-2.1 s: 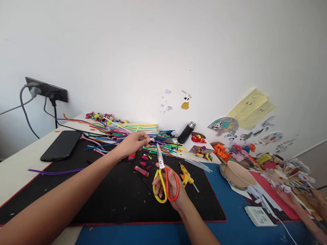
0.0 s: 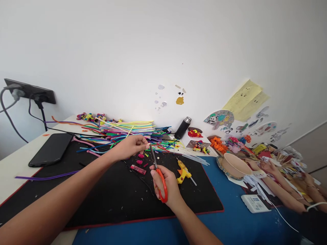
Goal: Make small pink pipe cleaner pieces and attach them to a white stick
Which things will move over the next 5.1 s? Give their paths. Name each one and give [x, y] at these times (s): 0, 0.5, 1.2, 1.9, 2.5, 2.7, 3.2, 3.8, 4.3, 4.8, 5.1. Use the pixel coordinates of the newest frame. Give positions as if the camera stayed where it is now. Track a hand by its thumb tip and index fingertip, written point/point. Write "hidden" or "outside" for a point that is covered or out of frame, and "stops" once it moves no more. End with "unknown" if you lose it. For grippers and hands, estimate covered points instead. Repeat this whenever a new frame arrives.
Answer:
red and yellow handled scissors: [158, 173] [148, 185] [162, 173] [164, 180] [160, 183] [158, 187] [151, 198] [161, 188] [153, 198] [156, 193] [158, 189]
short white stick: [148, 144] [135, 155] [152, 147] [152, 153] [150, 155] [146, 159] [135, 172] [150, 160] [142, 164] [132, 168] [140, 161]
left hand: [151, 147]/[146, 149] [141, 151]/[140, 155] [152, 153]/[148, 156] [155, 151]/[150, 153] [148, 155]/[147, 158] [144, 157]/[143, 159] [139, 174]/[137, 175] [151, 164]/[146, 169] [146, 164]/[148, 168] [145, 167]/[140, 161] [139, 167]/[149, 166]
right hand: [151, 169]/[149, 169] [142, 190]/[140, 187] [156, 171]/[152, 170] [160, 182]/[153, 178] [154, 183]/[149, 180] [150, 188]/[147, 182] [148, 203]/[149, 206] [156, 189]/[151, 184] [149, 202]/[145, 199] [150, 198]/[145, 192] [152, 191]/[146, 187]

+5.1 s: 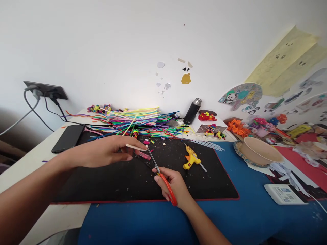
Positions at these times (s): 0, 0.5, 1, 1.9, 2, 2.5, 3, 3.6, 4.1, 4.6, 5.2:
red and yellow handled scissors: [160, 175] [157, 178] [162, 178] [156, 180] [155, 181] [152, 184] [159, 179] [159, 177] [160, 176] [158, 178] [155, 181]
short white stick: [136, 148] [143, 138] [134, 140] [147, 147] [151, 149] [145, 153] [135, 148] [139, 151] [142, 149] stops
left hand: [134, 154]/[147, 152] [151, 146]/[147, 151] [147, 144]/[145, 148] [144, 147]/[141, 153] [145, 149]/[141, 156] [147, 157]/[140, 161] [141, 149]/[137, 155] [143, 151]/[143, 154] [146, 152]/[147, 148] [146, 152]/[146, 152] [139, 159]/[134, 159]
right hand: [153, 176]/[150, 172] [148, 183]/[147, 176] [154, 179]/[151, 173] [146, 183]/[145, 176] [146, 183]/[144, 178] [146, 189]/[143, 187] [151, 181]/[147, 176] [153, 178]/[148, 175] [154, 177]/[149, 175] [153, 179]/[148, 176] [148, 187]/[143, 183]

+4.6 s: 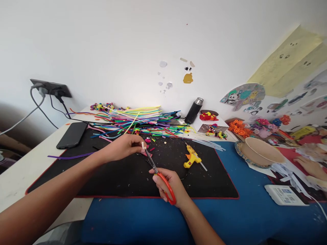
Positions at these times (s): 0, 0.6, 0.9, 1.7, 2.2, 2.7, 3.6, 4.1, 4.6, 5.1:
red and yellow handled scissors: [158, 175] [156, 178] [155, 173] [177, 156] [173, 153] [171, 153] [170, 151] [168, 150] [167, 154] [162, 138]
short white stick: [143, 146] [142, 144] [137, 137] [136, 129] [143, 131] [140, 128] [143, 131] [143, 132] [140, 130] [136, 129]
left hand: [147, 149]/[147, 150] [140, 156]/[135, 156] [137, 150]/[133, 149] [141, 140]/[137, 143] [147, 141]/[145, 144] [145, 136]/[140, 142] [148, 135]/[145, 143] [148, 136]/[146, 144] [145, 135]/[143, 143] [142, 133]/[144, 138]
right hand: [153, 176]/[148, 173] [149, 183]/[144, 180] [150, 179]/[142, 178] [173, 149]/[170, 156] [171, 149]/[172, 148] [168, 151]/[171, 148] [173, 153]/[172, 152] [174, 151]/[173, 151] [168, 159]/[169, 155] [162, 150]/[161, 153]

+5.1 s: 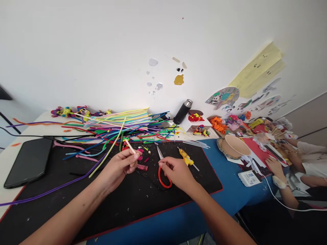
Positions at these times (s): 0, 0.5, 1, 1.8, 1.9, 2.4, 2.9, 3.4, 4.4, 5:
short white stick: [131, 148] [137, 156] [140, 153] [141, 169] [142, 171] [140, 173] [142, 173] [141, 170] [140, 173] [139, 170]
left hand: [140, 154]/[141, 156] [147, 161]/[148, 158] [144, 159]/[148, 157] [147, 160]/[146, 171] [148, 163]/[144, 173] [148, 165]/[141, 176] [150, 167]/[145, 176] [147, 164]/[143, 174] [147, 168]/[143, 176] [145, 167]/[142, 176]
right hand: [161, 164]/[158, 166] [146, 160]/[145, 164] [149, 159]/[145, 161] [147, 161]/[146, 161] [147, 162]/[145, 161] [146, 164]/[144, 164] [147, 163]/[147, 165] [151, 161]/[148, 161] [148, 164]/[146, 166] [148, 166]/[146, 168]

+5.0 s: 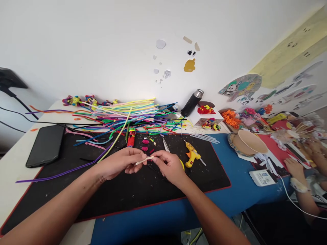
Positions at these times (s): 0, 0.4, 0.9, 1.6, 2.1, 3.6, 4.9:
short white stick: [144, 161] [142, 167] [134, 144] [136, 146] [135, 143] [137, 146] [143, 152]
pink lighter: [145, 157] [145, 157] [142, 157] [140, 157] [132, 166] [131, 170] [142, 165]
left hand: [149, 158]/[146, 166] [147, 166]/[143, 173] [138, 142]/[134, 150] [140, 144]/[134, 152] [139, 141]/[134, 148] [141, 144]/[139, 153] [146, 150]/[145, 158]
right hand: [153, 158]/[150, 159] [150, 159]/[148, 160] [148, 159]/[146, 158] [145, 159]/[147, 158] [141, 161]/[141, 155] [130, 169]/[132, 170] [146, 160]/[142, 172]

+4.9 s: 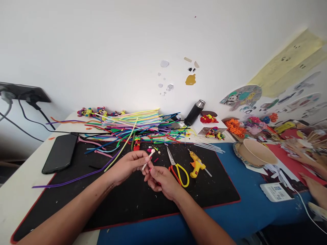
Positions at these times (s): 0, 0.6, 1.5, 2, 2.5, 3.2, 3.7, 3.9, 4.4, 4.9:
short white stick: [148, 160] [142, 153] [141, 154] [141, 155] [141, 156] [142, 157] [147, 152] [147, 152] [148, 153] [149, 156]
pink lighter: [150, 169] [150, 167] [149, 156] [150, 154] [150, 155] [150, 155] hidden hidden hidden hidden
left hand: [151, 158]/[150, 166] [146, 152]/[140, 161] [143, 153]/[137, 161] [143, 154]/[138, 161] [144, 154]/[138, 162] [146, 154]/[141, 163] [146, 155]/[141, 162] [144, 155]/[142, 161] [144, 157]/[145, 160] [146, 158]/[144, 165]
right hand: [151, 168]/[147, 180] [148, 166]/[150, 173] [145, 157]/[152, 168] [144, 155]/[152, 165] unknown

